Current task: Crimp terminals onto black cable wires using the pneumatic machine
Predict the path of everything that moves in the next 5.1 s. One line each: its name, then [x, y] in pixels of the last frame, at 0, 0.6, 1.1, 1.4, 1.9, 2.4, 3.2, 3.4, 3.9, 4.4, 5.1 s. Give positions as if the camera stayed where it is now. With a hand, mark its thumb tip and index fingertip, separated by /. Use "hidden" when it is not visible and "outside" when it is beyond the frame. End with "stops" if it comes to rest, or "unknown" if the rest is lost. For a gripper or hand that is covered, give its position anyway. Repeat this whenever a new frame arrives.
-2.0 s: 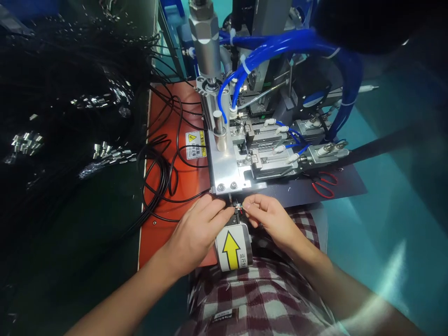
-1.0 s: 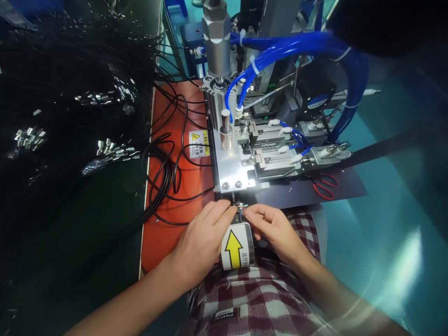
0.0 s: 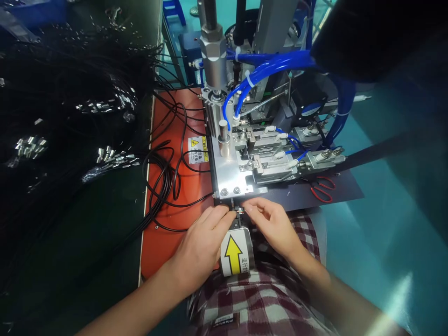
black cable with stripped wire ends: [170, 230] [165, 231] [165, 233] [166, 232] [166, 231] [166, 230] [167, 230] [167, 231] [169, 231] [169, 225] [194, 200]
left hand: [226, 229]/[238, 217] [219, 227]/[236, 217] [221, 226]/[237, 217] [220, 227]/[236, 218] [220, 226]/[234, 217] [222, 226]/[236, 215] [222, 228]/[236, 215] [222, 227]/[237, 214] [224, 225]/[238, 214] [196, 246]/[198, 221] [200, 246]/[198, 216]
right hand: [243, 206]/[243, 211] [236, 204]/[240, 214] [239, 206]/[244, 215] [243, 203]/[250, 216] [244, 202]/[246, 212] [240, 204]/[243, 214] [240, 206]/[244, 217] [242, 203]/[243, 215] [240, 204]/[244, 214] [241, 207]/[244, 216] [273, 207]/[263, 212]

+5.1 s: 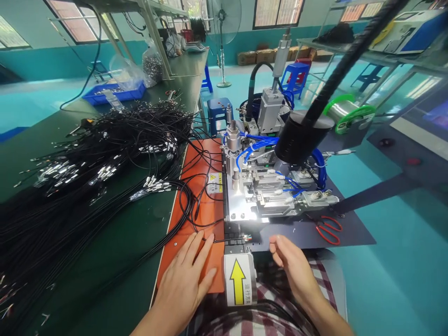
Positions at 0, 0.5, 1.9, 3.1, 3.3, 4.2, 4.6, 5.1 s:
black cable with stripped wire ends: hidden hidden [162, 243] [204, 261] [199, 244] [177, 252] stops
left hand: [210, 267]/[212, 237] [213, 271]/[213, 236] [171, 239]/[167, 249] [183, 255]/[205, 246] [162, 243]/[180, 229] [241, 253]/[248, 240] [245, 257]/[256, 245] [253, 254]/[251, 256]
right hand: [279, 239]/[270, 244] [276, 252]/[269, 256] [208, 288]/[211, 297] [214, 274]/[220, 288] [235, 273]/[246, 303] [256, 251]/[256, 257] [252, 257]/[253, 264] [246, 266]/[252, 277]

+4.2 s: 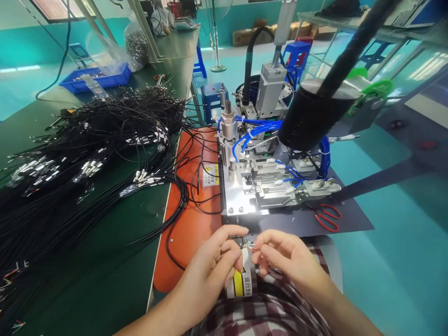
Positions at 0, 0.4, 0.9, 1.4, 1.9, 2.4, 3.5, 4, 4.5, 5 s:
left hand: [240, 249]/[247, 235] [244, 253]/[255, 240] [252, 250]/[250, 251] [250, 251]/[247, 258] [250, 252]/[246, 259] [252, 262]/[248, 263] [250, 261]/[244, 266] [245, 244]/[241, 255] [243, 244]/[240, 253] [243, 243]/[238, 250]
right hand: [255, 248]/[256, 252] [251, 253]/[253, 259] [246, 262]/[251, 273] [251, 252]/[253, 262] [251, 258]/[253, 265] [249, 263]/[253, 274] [251, 251]/[253, 264] [246, 247]/[249, 256] stops

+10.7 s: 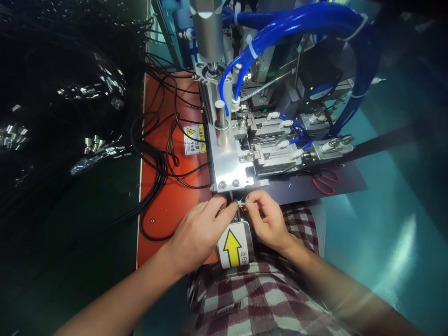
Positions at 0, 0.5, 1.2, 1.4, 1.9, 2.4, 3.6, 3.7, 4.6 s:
right hand: [249, 204]/[248, 207] [249, 203]/[248, 206] [247, 203]/[248, 209] [246, 202]/[246, 205] [247, 201]/[246, 208] [248, 202]/[247, 209] [243, 206]/[243, 215] [239, 210]/[240, 217] [242, 196]/[245, 205]

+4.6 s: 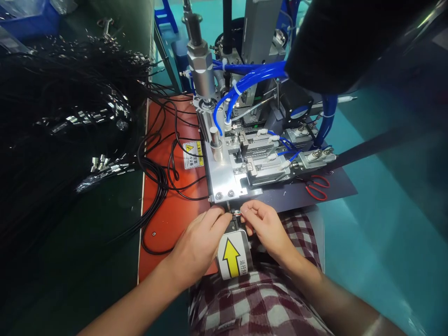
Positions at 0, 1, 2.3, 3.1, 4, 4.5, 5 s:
black cable with stripped wire ends: [147, 248] [146, 249] [147, 255] [143, 250] [175, 212] hidden hidden
black cable with metal terminal: hidden hidden hidden hidden hidden [162, 200] [104, 175]
left hand: [223, 225]/[233, 219] [222, 230]/[233, 217] [201, 256]/[203, 226] [195, 250]/[198, 222] [162, 245]/[184, 221] [155, 210]/[164, 207] [84, 217]/[104, 222]
right hand: [239, 205]/[243, 214] [238, 205]/[244, 222] [238, 205]/[246, 219] [270, 209]/[259, 217] unknown

